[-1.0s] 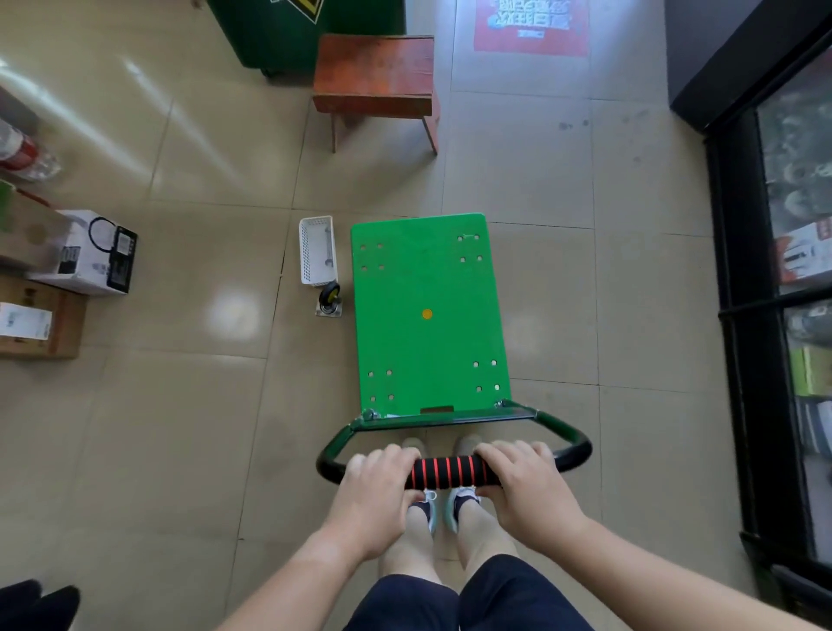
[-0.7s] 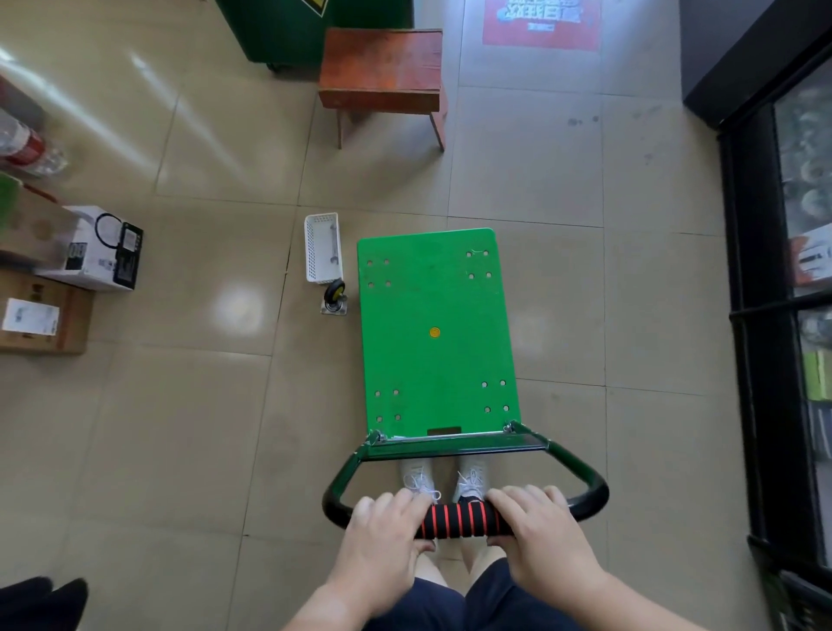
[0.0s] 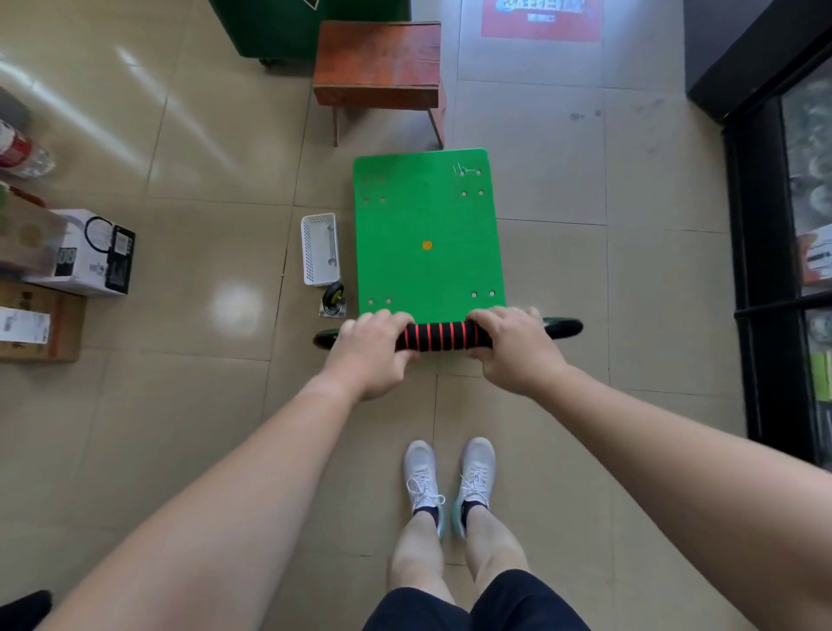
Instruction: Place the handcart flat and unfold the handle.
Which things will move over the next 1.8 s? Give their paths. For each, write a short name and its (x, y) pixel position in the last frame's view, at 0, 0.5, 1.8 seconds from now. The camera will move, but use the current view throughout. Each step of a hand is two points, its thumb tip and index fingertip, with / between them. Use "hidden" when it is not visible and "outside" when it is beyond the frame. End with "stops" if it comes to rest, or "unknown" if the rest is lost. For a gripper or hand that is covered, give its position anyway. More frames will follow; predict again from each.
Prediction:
green platform handcart: (429, 254) (428, 215) (446, 336)
left hand: (413, 347)/(411, 324) (409, 294)/(399, 269) (414, 482)/(404, 419)
right hand: (471, 346)/(467, 322) (461, 293)/(459, 269) (484, 471)/(488, 413)

